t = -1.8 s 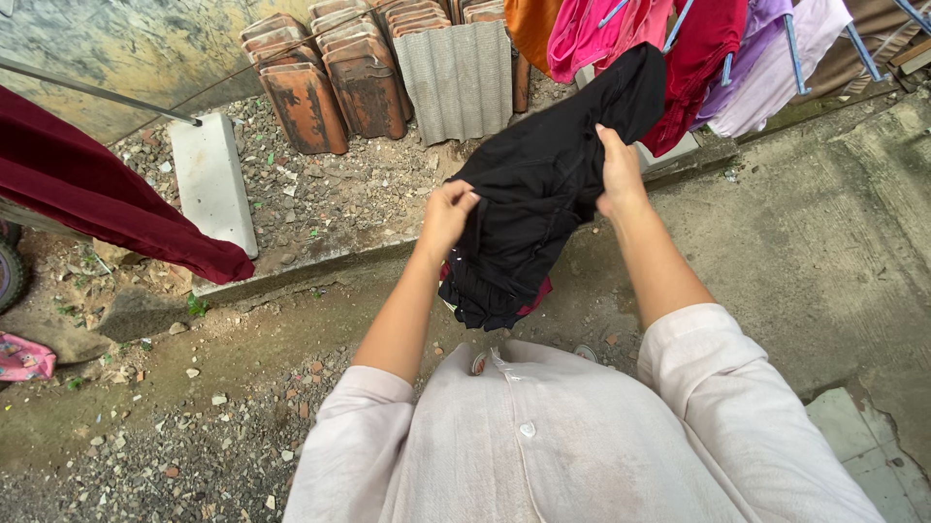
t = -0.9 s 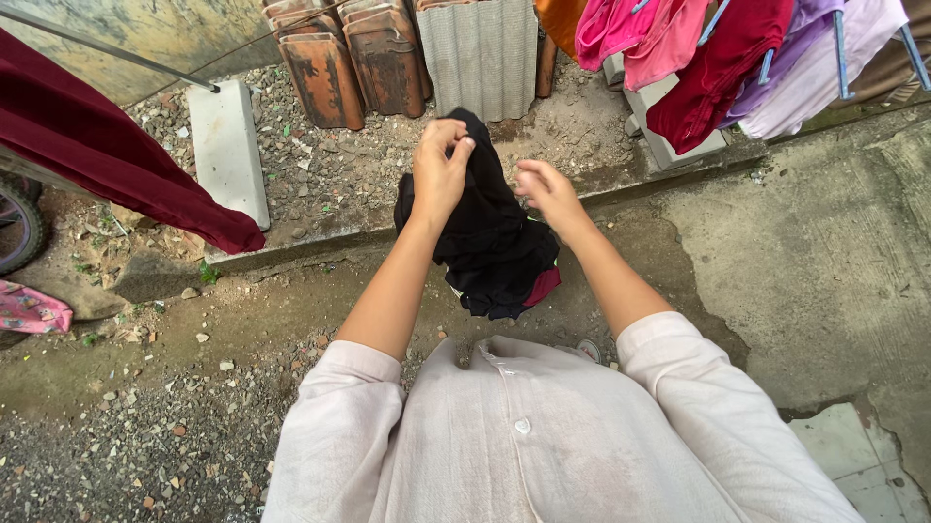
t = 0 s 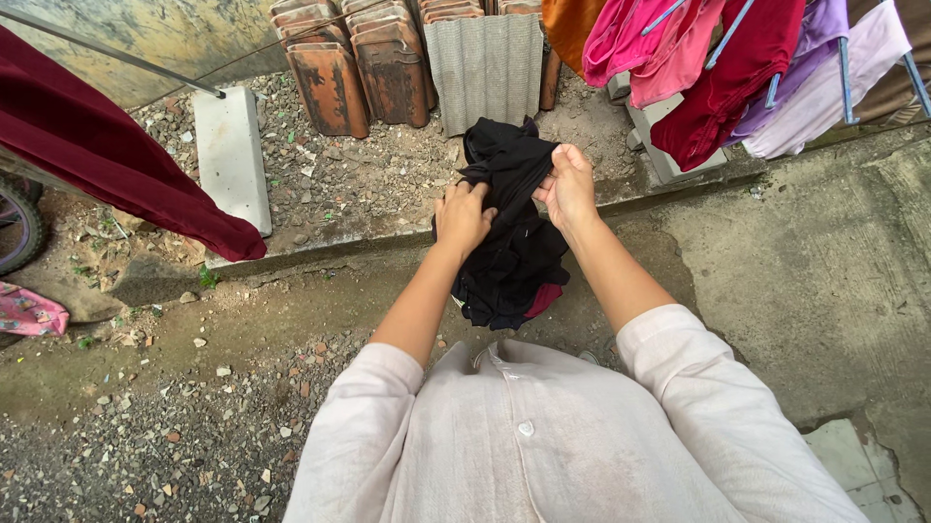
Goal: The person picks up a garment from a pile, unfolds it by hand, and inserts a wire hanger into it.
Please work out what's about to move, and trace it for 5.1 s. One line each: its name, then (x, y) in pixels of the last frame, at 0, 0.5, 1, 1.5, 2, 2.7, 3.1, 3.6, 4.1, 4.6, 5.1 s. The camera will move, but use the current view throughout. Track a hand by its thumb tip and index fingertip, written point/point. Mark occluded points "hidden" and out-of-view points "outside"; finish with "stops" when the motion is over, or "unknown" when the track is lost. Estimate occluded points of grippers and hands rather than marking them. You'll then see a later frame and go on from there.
black trousers: (512, 203) (499, 218) (506, 224) (531, 206) (516, 220) (530, 227) (536, 227) (524, 219) (515, 218) (523, 218) (526, 233)
left hand: (491, 213)/(485, 191) (484, 149)/(491, 146) (517, 173)/(491, 142) (479, 175)/(485, 163) (488, 173)/(490, 149) (505, 193)/(502, 173) (534, 190)/(527, 185) (491, 139)/(503, 133) (486, 141)/(477, 144) (468, 180)/(465, 171) (518, 201)/(506, 203)
right hand: (558, 150)/(549, 156) (537, 184)/(550, 147) (520, 159)/(524, 161) (596, 140)/(601, 135) (528, 192)/(534, 194) (571, 136)/(569, 146) (570, 142)/(563, 149) (589, 154)/(595, 160) (550, 161)/(544, 168) (577, 151)/(572, 158) (549, 165)/(542, 169)

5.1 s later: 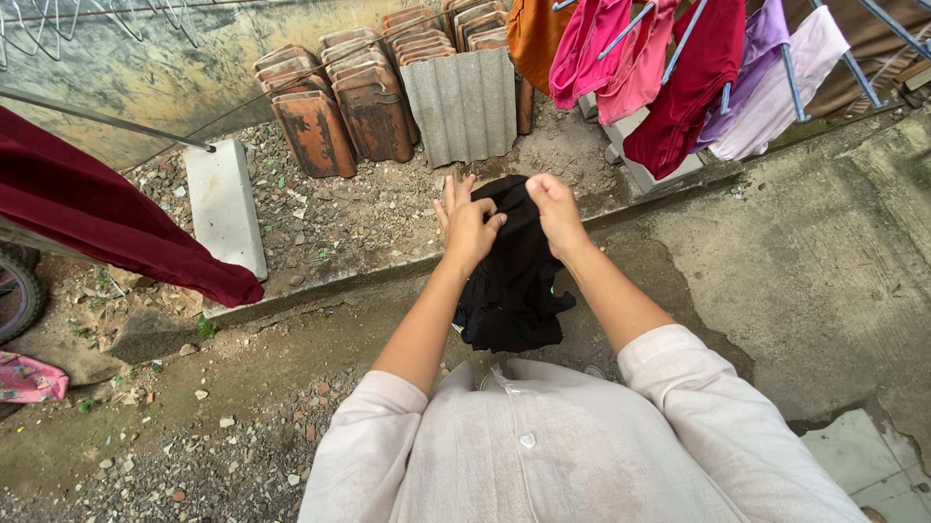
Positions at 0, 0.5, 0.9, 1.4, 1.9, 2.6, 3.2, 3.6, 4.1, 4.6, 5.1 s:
black trousers: (515, 250) (502, 251) (511, 257) (505, 254) (493, 251) (521, 245) (534, 241) (525, 248) (513, 251) (514, 253) (527, 252)
left hand: (503, 220)/(493, 223) (501, 184)/(506, 185) (510, 234)/(507, 228) (489, 214)/(485, 209) (477, 176)/(475, 181) (504, 211)/(504, 212) (528, 240)/(512, 200) (509, 216)/(510, 215) (514, 173)/(509, 171) (516, 210)/(501, 176) (501, 232)/(518, 195)
right hand: (530, 183)/(524, 187) (508, 205)/(512, 197) (527, 197)/(520, 182) (523, 220)/(530, 170) (515, 215)/(517, 198) (560, 168)/(554, 168) (566, 171)/(560, 176) (556, 171)/(551, 179) (529, 188)/(533, 170) (544, 189)/(545, 203) (567, 171)/(562, 167)

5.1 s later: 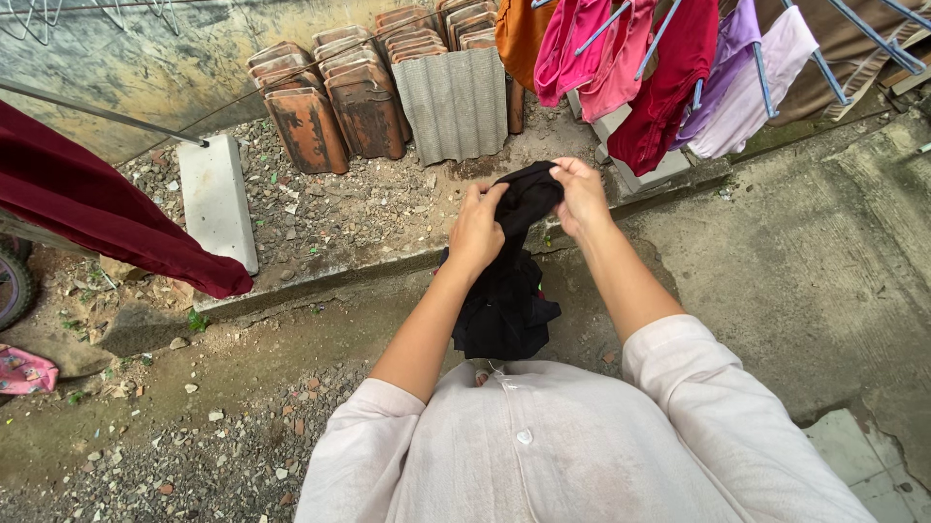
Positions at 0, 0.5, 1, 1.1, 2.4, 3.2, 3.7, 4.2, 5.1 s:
black trousers: (512, 247) (508, 246) (496, 247) (496, 246) (511, 242) (509, 232) (519, 235) (501, 239) (518, 215)
left hand: (486, 227)/(503, 190) (502, 203)/(499, 197) (489, 168)/(500, 172) (488, 169)/(498, 174) (511, 180)/(492, 165) (486, 172)/(499, 179) (500, 181)/(497, 167) (494, 159)/(515, 151) (508, 149)/(508, 147)
right hand: (552, 168)/(547, 163) (528, 179)/(529, 157) (523, 203)/(526, 187) (529, 194)/(530, 183) (538, 167)/(530, 171) (551, 158)/(550, 154) (561, 164)/(559, 154) (525, 189)/(542, 169) (570, 152)/(571, 143)

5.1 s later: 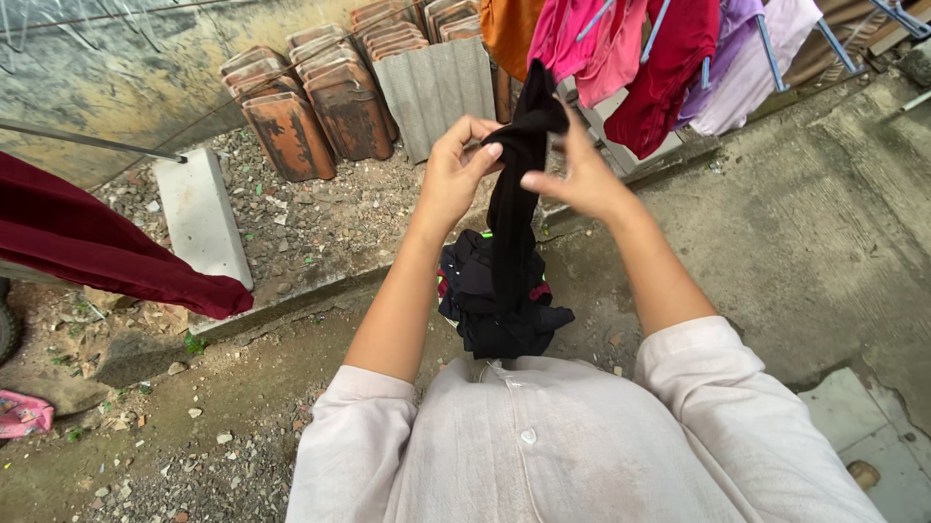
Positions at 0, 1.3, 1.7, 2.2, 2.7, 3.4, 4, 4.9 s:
black trousers: (512, 211) (517, 194) (527, 198) (500, 241) (470, 211) (342, 256) (344, 249) (307, 242)
left hand: (498, 144)/(497, 142) (436, 179)/(405, 150) (473, 185)/(471, 166) (519, 159)/(517, 200) (461, 263)/(425, 227) (271, 186)/(267, 175) (188, 214)/(165, 178) (100, 219)/(118, 182)
right hand: (560, 142)/(560, 133) (605, 134)/(571, 125) (624, 133)/(577, 134) (511, 212)/(516, 119) (470, 146)/(485, 132) (398, 181)/(385, 154) (484, 138)/(498, 67) (458, 96)/(428, 81)

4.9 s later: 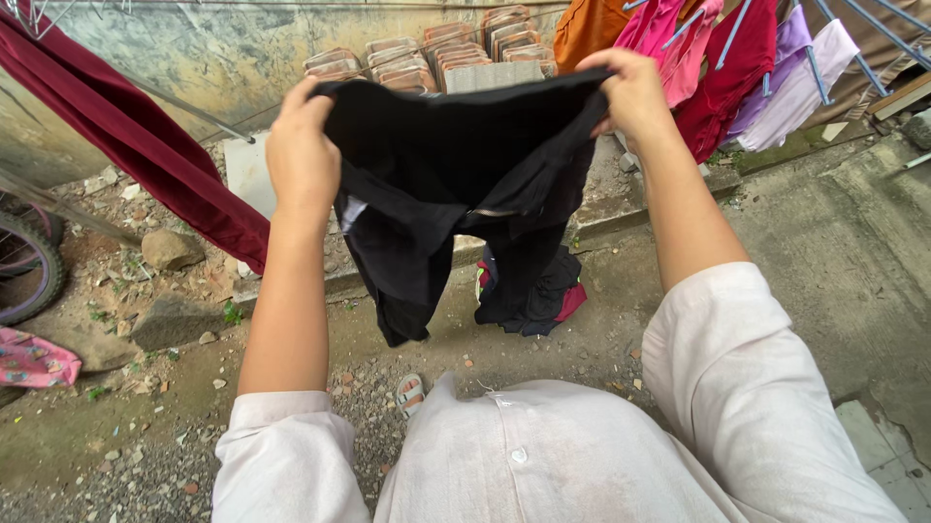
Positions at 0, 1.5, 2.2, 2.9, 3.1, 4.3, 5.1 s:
black trousers: (458, 182) (344, 170) (401, 164) (366, 114) (381, 116) (447, 175) (455, 145)
wire hanger: hidden hidden (580, 148) (439, 76) (443, 92) (472, 139) (519, 122)
left hand: (315, 130)/(336, 102) (348, 74)/(356, 51) (413, 53)/(429, 30) outside outside (343, 53)/(401, 42) (409, 93)/(414, 20)
right hand: (601, 81)/(578, 67) outside (610, 80)/(605, 70) (464, 132)/(459, 131) (477, 108)/(474, 106) (482, 146)/(493, 148) (513, 95)/(519, 84)

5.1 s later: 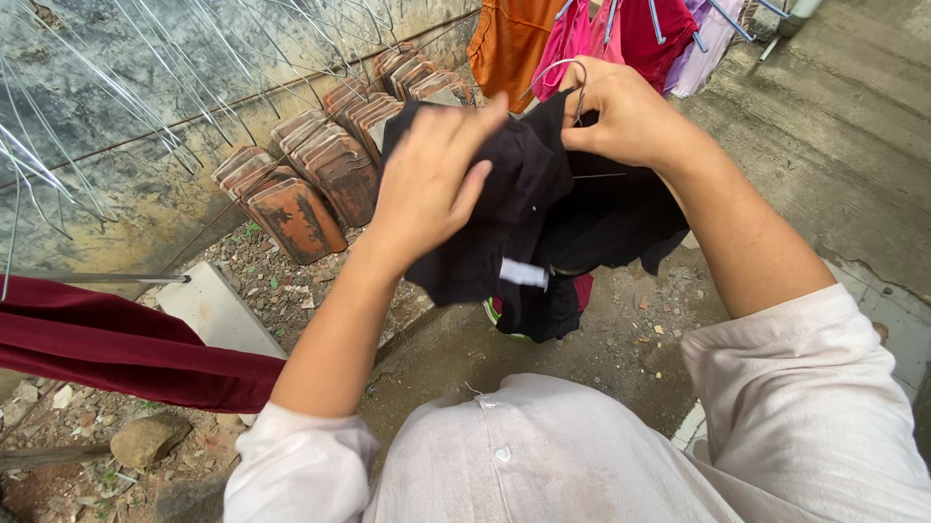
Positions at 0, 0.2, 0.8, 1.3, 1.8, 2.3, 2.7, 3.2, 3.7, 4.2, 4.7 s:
black trousers: (538, 203) (530, 204) (495, 208) (497, 204) (480, 192) (471, 222) (482, 247) (498, 254) (487, 262) (489, 266) (469, 242)
wire hanger: (579, 157) (552, 157) (497, 140) (471, 163) (448, 152) (445, 180) (452, 206) (480, 211) (488, 213) (498, 226) (450, 189)
left hand: (482, 172)/(493, 105) (492, 157)/(494, 122) (414, 152)/(424, 108) (391, 178)/(416, 142) (369, 156)/(385, 109) (384, 174)/(391, 120) (427, 176)/(430, 156) (465, 233)/(450, 242) (464, 196)/(443, 212) (468, 216)/(449, 225) (414, 182)/(396, 188)
right hand: (565, 134)/(566, 122) (554, 144)/(552, 120) (627, 127)/(639, 98) (612, 73)/(625, 37) (553, 156)/(536, 160) (509, 181)/(496, 169) (535, 217)/(524, 200) (559, 201)/(547, 182) (514, 226)/(523, 160) (508, 173)/(507, 179) (564, 165)/(549, 153)

